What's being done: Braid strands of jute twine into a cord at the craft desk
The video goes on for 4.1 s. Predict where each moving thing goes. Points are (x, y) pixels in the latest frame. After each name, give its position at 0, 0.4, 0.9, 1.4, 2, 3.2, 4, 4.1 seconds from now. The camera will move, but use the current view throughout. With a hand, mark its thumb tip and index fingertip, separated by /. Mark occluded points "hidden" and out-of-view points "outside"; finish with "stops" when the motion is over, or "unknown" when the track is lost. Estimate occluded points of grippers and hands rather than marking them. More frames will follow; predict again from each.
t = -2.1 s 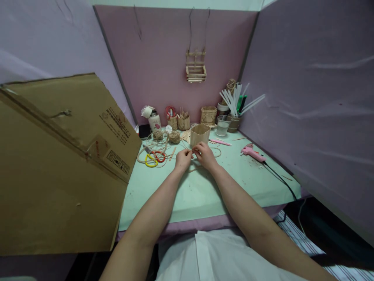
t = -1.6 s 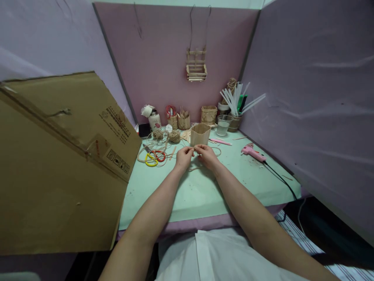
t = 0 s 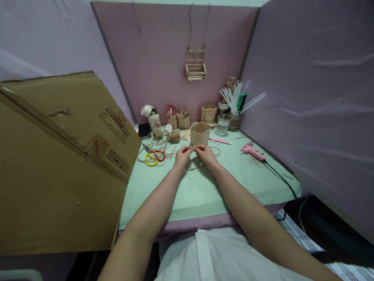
braided jute twine cord: (193, 148) (194, 148) (194, 148) (190, 153) (191, 154) (201, 154) (193, 152) (190, 153)
left hand: (193, 149)/(193, 149) (194, 148)/(193, 148) (193, 148)/(193, 149) (192, 149)/(190, 152) (193, 148)/(192, 150) (202, 153)/(202, 155) (192, 147)/(192, 146) (191, 147)/(191, 146)
right hand: (193, 148)/(192, 149) (195, 147)/(195, 147) (195, 148)/(194, 149) (193, 149)/(192, 151) (192, 147)/(194, 148) (201, 141)/(203, 144) (195, 143)/(197, 149) (190, 150)/(194, 154)

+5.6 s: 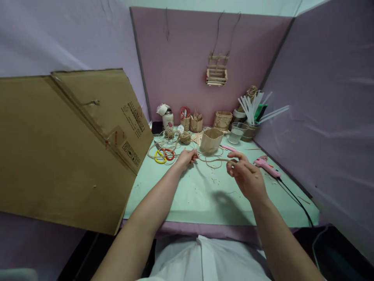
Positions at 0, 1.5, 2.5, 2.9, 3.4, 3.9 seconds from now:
braided jute twine cord: (215, 159) (171, 101) (163, 83) (192, 152) (202, 158) (203, 159)
left hand: (196, 150)/(197, 155) (166, 48)/(166, 40) (139, 23)/(138, 27) (201, 134)/(197, 132) (205, 150)/(202, 149) (206, 152)/(205, 152)
right hand: (234, 163)/(237, 176) (212, 160)/(213, 159) (208, 163)/(210, 161) (207, 154)/(210, 154) (202, 152)/(204, 153) (203, 154)/(202, 154)

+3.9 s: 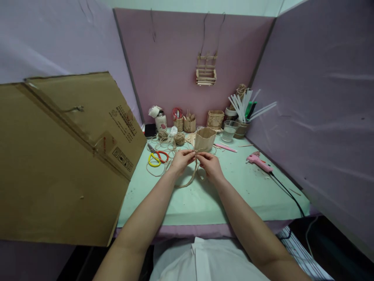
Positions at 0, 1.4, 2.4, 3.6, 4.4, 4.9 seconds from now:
braided jute twine cord: (196, 160) (199, 161) (187, 110) (185, 77) (334, 75) (325, 95)
left hand: (199, 153)/(198, 152) (202, 156)/(202, 155) (182, 83)/(179, 86) (159, 14)/(156, 15) (200, 146)/(200, 142) (161, 130)/(163, 131)
right hand: (196, 154)/(196, 155) (200, 153)/(200, 153) (185, 123)/(185, 126) (205, 144)/(205, 147) (309, 76)/(303, 87) unknown

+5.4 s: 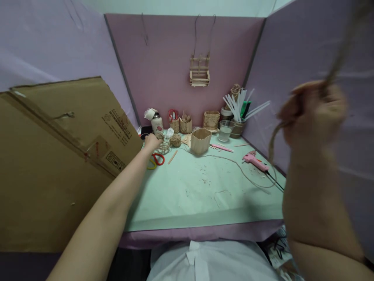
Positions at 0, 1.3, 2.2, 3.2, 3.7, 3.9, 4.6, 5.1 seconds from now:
braided jute twine cord: (304, 109) (194, 159) (187, 164) (191, 161) (192, 160) (193, 159) (195, 160) (193, 158)
left hand: (162, 142)/(157, 139) (180, 157)/(182, 157) (189, 152)/(194, 160) (192, 162)/(195, 161) (191, 161)/(193, 159) (193, 158)/(194, 159) (194, 160)/(196, 162) (192, 157)/(193, 158)
right hand: (315, 82)/(297, 89) (208, 158)/(206, 159) (193, 160)/(196, 164) (194, 158)/(192, 156) (193, 154)/(194, 156) (195, 155)/(195, 158) (197, 151)/(200, 155) (196, 155)/(198, 158)

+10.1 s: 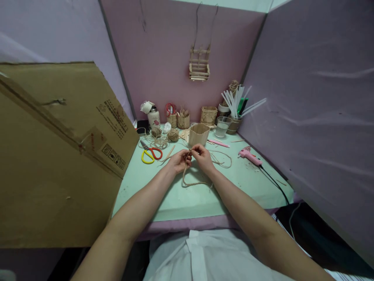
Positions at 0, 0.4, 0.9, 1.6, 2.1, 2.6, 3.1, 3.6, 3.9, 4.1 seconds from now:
braided jute twine cord: (189, 155) (188, 155) (189, 154) (189, 154) (193, 154) (200, 156) (198, 155) stops
left hand: (190, 152)/(188, 153) (190, 151)/(189, 151) (191, 150)/(191, 152) (192, 149)/(190, 151) (193, 155)/(193, 159) (199, 157)/(199, 162) (199, 156)/(200, 156) (196, 159)/(197, 156) (196, 153)/(196, 155) (197, 153)/(196, 156)
right hand: (192, 151)/(192, 151) (192, 150)/(191, 150) (191, 150)/(192, 151) (190, 151)/(192, 152) (193, 150)/(195, 152) (201, 145)/(203, 149) (201, 145)/(202, 147) (198, 146)/(200, 150) (200, 143)/(200, 150) (200, 145)/(197, 146)

